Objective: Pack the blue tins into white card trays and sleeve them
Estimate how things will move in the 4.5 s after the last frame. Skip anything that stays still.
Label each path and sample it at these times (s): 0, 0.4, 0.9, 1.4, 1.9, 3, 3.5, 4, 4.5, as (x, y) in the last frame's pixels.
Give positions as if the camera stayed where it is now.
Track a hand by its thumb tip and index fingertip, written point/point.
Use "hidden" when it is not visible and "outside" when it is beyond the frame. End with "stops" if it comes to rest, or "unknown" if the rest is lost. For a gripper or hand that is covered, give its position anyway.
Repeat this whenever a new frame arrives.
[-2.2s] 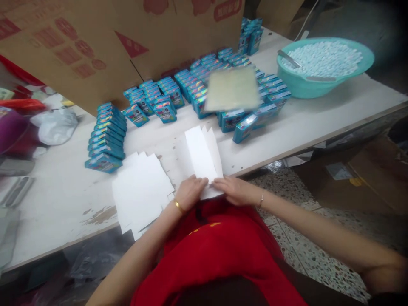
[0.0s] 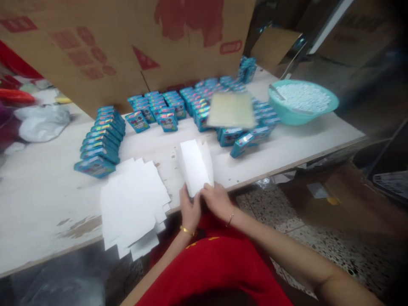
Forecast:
white card tray: (195, 167) (197, 167) (199, 166) (197, 167) (199, 165) (195, 153) (203, 169) (202, 169) (200, 172)
left hand: (197, 192)/(188, 182) (197, 190)/(188, 180) (203, 196)/(193, 182) (195, 179)/(190, 184) (198, 176)/(195, 172) (197, 171)/(194, 172) (199, 181)/(208, 178) (203, 208)/(213, 193) (192, 192)/(199, 189)
right hand: (204, 194)/(204, 197) (204, 192)/(203, 196) (209, 193)/(209, 196) (226, 173)/(225, 174) (208, 179)/(206, 176) (210, 161)/(208, 157) (230, 184)/(212, 179) (217, 192)/(217, 189) (214, 184)/(208, 186)

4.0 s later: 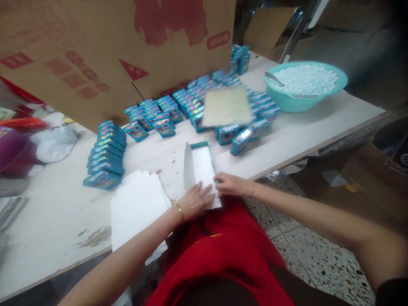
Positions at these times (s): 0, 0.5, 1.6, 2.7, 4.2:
white card tray: (201, 173) (199, 176) (191, 167) (194, 172) (198, 179)
left hand: (206, 211)/(215, 196) (192, 197)/(200, 193) (195, 182)/(182, 173) (200, 192)/(179, 171) (194, 194)/(194, 196)
right hand: (218, 194)/(219, 191) (214, 187)/(209, 189) (205, 181)/(200, 169) (211, 189)/(209, 194) (207, 188)/(208, 184)

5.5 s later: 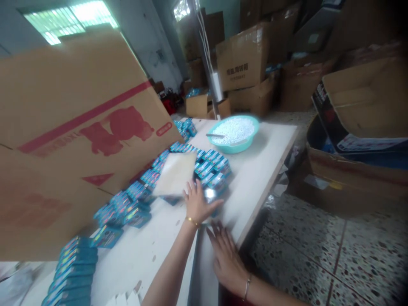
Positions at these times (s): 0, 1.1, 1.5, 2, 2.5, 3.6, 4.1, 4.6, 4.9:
white card tray: (207, 268) (228, 271) (252, 269) (252, 247) (231, 254) (221, 252) (219, 251) (221, 252) (222, 253)
bunch of three blue tins: (215, 189) (228, 203) (213, 209) (215, 210) (212, 224) (207, 218) stops
bunch of three blue tins: (219, 163) (219, 163) (219, 163) (219, 163) (219, 163) (221, 163) (221, 164) (214, 253) (223, 259)
left hand: (223, 202)/(198, 181) (234, 212)/(222, 188) (222, 217)/(205, 193) (221, 222)/(209, 193) (211, 241)/(193, 203) (230, 173)/(216, 151) (231, 167)/(224, 149) (220, 284)/(186, 215) (224, 289)/(213, 237)
right hand: (223, 262)/(208, 230) (242, 262)/(234, 231) (265, 252)/(261, 225) (260, 229)/(258, 206) (233, 231)/(221, 206) (231, 242)/(222, 215) (231, 241)/(221, 215) (228, 235)/(218, 219) (229, 234)/(219, 221)

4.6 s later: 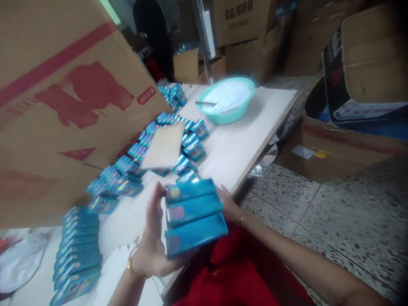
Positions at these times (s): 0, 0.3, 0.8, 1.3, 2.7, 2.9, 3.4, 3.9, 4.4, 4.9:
white card tray: (205, 213) (206, 214) (204, 210) (199, 205) (158, 236) (150, 237) (144, 244) stops
bunch of three blue tins: (190, 188) (190, 188) (190, 188) (190, 188) (143, 218) (138, 218) stops
bunch of three blue tins: (193, 216) (204, 221) (204, 217) (200, 213) (153, 248) (145, 249) (139, 256) stops
clear plastic sleeve: hidden hidden hidden hidden hidden (156, 151) (160, 151) (157, 154) (156, 200) (192, 191)
left hand: (193, 240)/(157, 185) (202, 241)/(192, 203) (203, 234)/(205, 197) (199, 229)/(198, 201) (161, 254)/(147, 235) (157, 253)/(142, 235) (174, 251)/(170, 227) (181, 244)/(180, 222) (155, 213)/(166, 209) (199, 204)/(207, 198)
right hand: (211, 200)/(203, 188) (212, 199)/(204, 190) (210, 202)/(204, 191) (213, 214)/(204, 195) (158, 192)/(158, 187) (158, 160)/(161, 155) (160, 156)/(162, 154) (157, 154)/(159, 151) (162, 193)/(169, 198) (200, 204)/(200, 195)

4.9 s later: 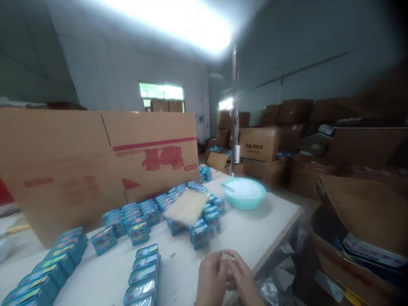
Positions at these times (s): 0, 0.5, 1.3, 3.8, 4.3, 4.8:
white card tray: (152, 279) (152, 279) (152, 279) outside outside outside
bunch of three blue tins: (145, 263) (145, 263) (145, 263) outside outside outside
bunch of three blue tins: (140, 296) (140, 296) (140, 296) outside outside outside
clear plastic sleeve: (220, 245) (247, 236) (211, 274) (161, 288) (165, 264) (169, 264)
left hand: (224, 258)/(230, 259) (231, 250)/(239, 254) outside/(219, 293) outside outside outside
right hand: (227, 256)/(222, 256) (272, 245)/(269, 239) (211, 296)/(204, 291) outside (169, 294)/(161, 303) (171, 290)/(162, 294)

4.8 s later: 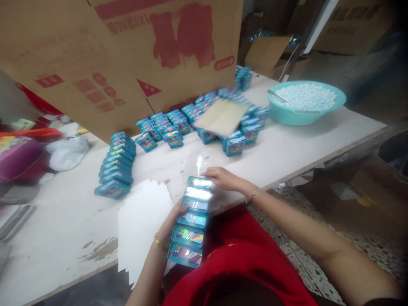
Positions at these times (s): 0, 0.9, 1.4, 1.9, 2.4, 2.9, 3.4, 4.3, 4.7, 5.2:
white card tray: (194, 223) (190, 216) (190, 216) (190, 216) (190, 216) (190, 216) (195, 184) (198, 175) (204, 172) (216, 163)
bunch of three blue tins: (198, 195) (193, 190) (193, 190) (193, 190) (193, 190) (193, 190) (196, 165) (196, 157) (196, 155) (203, 154)
bunch of three blue tins: (189, 237) (186, 229) (186, 229) (186, 229) (186, 229) (186, 229) (193, 194) (199, 182) (210, 179) (231, 162)
clear plastic sleeve: (203, 163) (201, 164) (198, 162) (194, 158) (192, 165) (194, 182) (197, 176) (197, 170) (204, 168) (217, 159)
left hand: (191, 206)/(195, 198) (186, 172)/(186, 176) (183, 174)/(182, 179) (179, 174)/(179, 180) (175, 184)/(173, 190) (174, 204)/(173, 213) unknown
right hand: (207, 179)/(199, 180) (212, 177)/(213, 181) (210, 176)/(211, 179) (204, 178)/(205, 183) (206, 185)/(210, 185) (206, 211)/(209, 215) (208, 201)/(210, 204) (210, 197)/(207, 185) (220, 190)/(217, 184) (262, 160)/(251, 167)

